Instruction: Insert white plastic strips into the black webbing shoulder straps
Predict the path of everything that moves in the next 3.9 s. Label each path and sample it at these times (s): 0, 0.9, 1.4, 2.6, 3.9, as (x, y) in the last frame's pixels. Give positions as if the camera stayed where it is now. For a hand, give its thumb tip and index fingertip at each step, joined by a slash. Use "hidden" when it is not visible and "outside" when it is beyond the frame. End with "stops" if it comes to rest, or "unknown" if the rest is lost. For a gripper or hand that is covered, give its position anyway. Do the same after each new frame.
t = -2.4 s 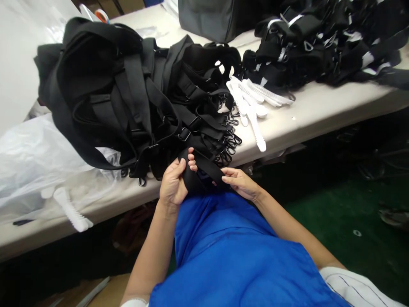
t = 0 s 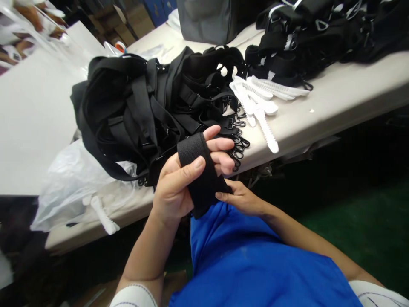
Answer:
black webbing shoulder strap: (201, 172) (193, 166) (197, 171) (249, 197) (254, 198)
left hand: (207, 151)/(210, 127) (157, 116)/(179, 107) (188, 137)/(198, 122) (241, 210)/(240, 218) (251, 215)/(247, 213)
right hand: (216, 197)/(211, 196) (225, 201)/(213, 201) (233, 190)/(218, 204) (255, 174)/(249, 167) (253, 173)/(250, 169)

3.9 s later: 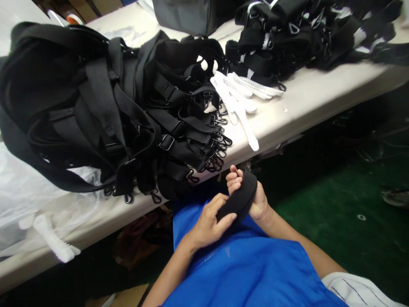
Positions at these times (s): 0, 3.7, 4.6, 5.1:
black webbing shoulder strap: (238, 198) hidden hidden (204, 133)
bunch of white plastic strips: hidden (213, 77) (227, 86) (239, 135)
right hand: (237, 172)/(233, 168) (214, 88)/(226, 94) (219, 82)/(221, 100) (221, 129)/(232, 140)

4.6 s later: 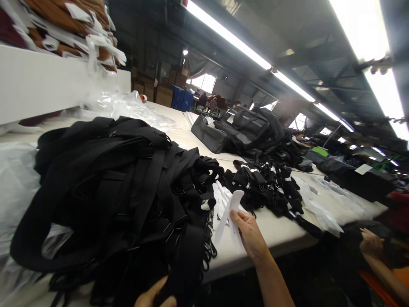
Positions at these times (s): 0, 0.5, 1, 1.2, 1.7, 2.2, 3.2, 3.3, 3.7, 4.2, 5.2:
black webbing shoulder strap: hidden (216, 254) (204, 240) (205, 242) (202, 168) (215, 183) (195, 187) stops
bunch of white plastic strips: (231, 215) (233, 261) (223, 242) (225, 245) (242, 197) (234, 200) (237, 198) (237, 195) (231, 195) (234, 198) (231, 199)
right hand: (229, 212)/(224, 218) (220, 247)/(226, 261) (222, 238)/(218, 242) (218, 236)/(218, 246) (239, 195)/(238, 201) (233, 199)/(229, 204) (235, 196)/(237, 201) (235, 192)/(233, 197) (229, 192)/(229, 195) (236, 191)/(234, 196) (232, 192)/(229, 191)

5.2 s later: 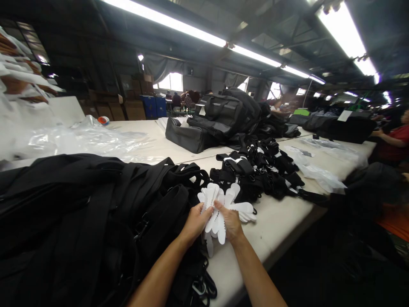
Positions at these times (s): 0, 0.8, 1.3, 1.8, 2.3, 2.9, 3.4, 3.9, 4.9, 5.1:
left hand: (215, 207)/(213, 211) (212, 205)/(211, 214) (215, 211)/(211, 217) (212, 205)/(213, 212) (217, 211)/(213, 215) (211, 206)/(211, 213) (212, 207)/(213, 213) (207, 203)/(207, 211) (204, 201)/(205, 205) (209, 204)/(208, 211)
right hand: (216, 201)/(215, 199) (216, 201)/(213, 200) (215, 204)/(219, 207) (218, 202)/(215, 202) (215, 205)/(217, 206) (215, 205)/(213, 204) (215, 205)/(213, 201) (222, 201)/(221, 200) (227, 198)/(225, 198) (221, 200)/(216, 200)

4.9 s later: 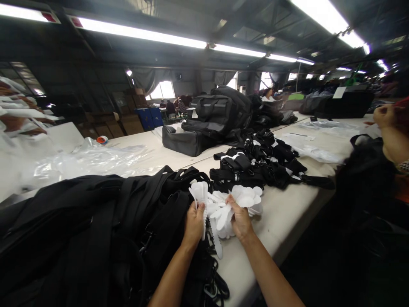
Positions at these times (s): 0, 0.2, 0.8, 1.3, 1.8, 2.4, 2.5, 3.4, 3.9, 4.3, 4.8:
left hand: (204, 203)/(207, 207) (210, 205)/(211, 212) (203, 203)/(205, 214) (211, 204)/(211, 213) (212, 208)/(211, 219) (208, 205)/(210, 212) (213, 207)/(212, 216) (213, 205)/(215, 213) (202, 202)/(205, 211) (213, 208)/(213, 217) (210, 208)/(209, 217)
right hand: (227, 196)/(225, 196) (220, 200)/(217, 200) (221, 199)/(224, 191) (222, 199)/(227, 189) (218, 201)/(222, 189) (222, 199)/(227, 188) (218, 202)/(222, 191) (216, 204)/(217, 207) (230, 195)/(229, 198) (217, 205)/(216, 198) (220, 201)/(223, 191)

